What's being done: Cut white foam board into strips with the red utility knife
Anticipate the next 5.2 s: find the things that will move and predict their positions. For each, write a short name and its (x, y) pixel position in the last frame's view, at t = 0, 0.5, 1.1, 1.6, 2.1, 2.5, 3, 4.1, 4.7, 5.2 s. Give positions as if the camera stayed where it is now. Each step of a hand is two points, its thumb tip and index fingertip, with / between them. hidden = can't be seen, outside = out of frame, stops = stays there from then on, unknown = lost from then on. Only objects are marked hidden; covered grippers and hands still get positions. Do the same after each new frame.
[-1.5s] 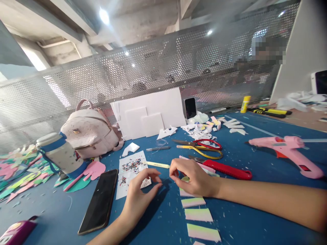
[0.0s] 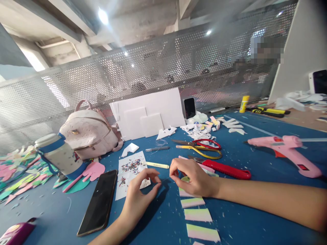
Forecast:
left hand: (157, 183)/(160, 176) (158, 182)/(159, 175) (158, 183)/(160, 176) (157, 182)/(159, 175) (156, 181)/(158, 175) (156, 181)/(158, 175) (165, 181)/(168, 178) (165, 176)/(167, 179) (160, 172)/(161, 174) (160, 173)/(157, 169)
right hand: (173, 176)/(174, 178) (173, 176)/(174, 179) (173, 176)/(174, 178) (173, 177)/(174, 179) (173, 176)/(174, 178) (172, 176)/(173, 178) (172, 166)/(173, 168) (172, 167)/(174, 170) stops

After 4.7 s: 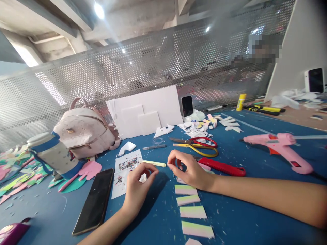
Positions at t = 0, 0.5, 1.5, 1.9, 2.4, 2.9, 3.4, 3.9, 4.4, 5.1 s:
left hand: (156, 170)/(157, 172) (156, 171)/(153, 167) (157, 172)/(154, 169) (160, 175)/(158, 173) (165, 177)/(161, 173) (167, 181)/(167, 183) (164, 179)/(165, 182) (141, 161)/(140, 163) (124, 161)/(124, 163) (122, 161)/(121, 162)
right hand: (169, 165)/(171, 167) (170, 167)/(172, 169) (169, 168)/(170, 170) (168, 174)/(168, 175) (167, 177)/(166, 179) (169, 177)/(167, 179) (165, 173)/(165, 176) stops

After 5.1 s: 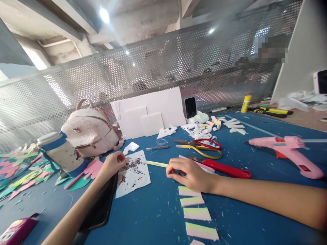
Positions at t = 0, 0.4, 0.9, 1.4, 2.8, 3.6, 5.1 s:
left hand: (126, 161)/(125, 162) (134, 157)/(132, 157) (160, 175)/(157, 168) (160, 176)/(159, 169) (166, 182)/(163, 174) (166, 182)/(165, 180) (137, 169)/(137, 171)
right hand: (169, 174)/(171, 178) (170, 172)/(171, 174) (173, 170)/(175, 172) (172, 172)/(172, 173) (170, 181)/(168, 183) (169, 180)/(170, 183) (171, 176)/(170, 180)

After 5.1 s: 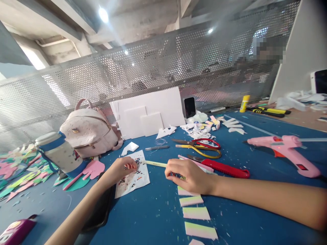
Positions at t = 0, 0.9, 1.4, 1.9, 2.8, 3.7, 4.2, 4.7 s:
left hand: (136, 169)/(136, 171) (135, 169)/(137, 172) (134, 166)/(135, 168) (133, 159)/(139, 149) (130, 160)/(137, 150) (130, 160)/(135, 155) stops

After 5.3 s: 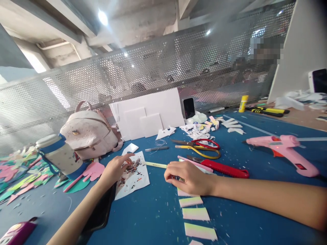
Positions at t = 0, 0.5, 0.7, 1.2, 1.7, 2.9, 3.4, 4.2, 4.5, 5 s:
left hand: (127, 163)/(134, 157) (129, 164)/(135, 157) (129, 164)/(135, 157) (130, 161)/(133, 152) (144, 167)/(146, 155) (160, 182)/(163, 168) stops

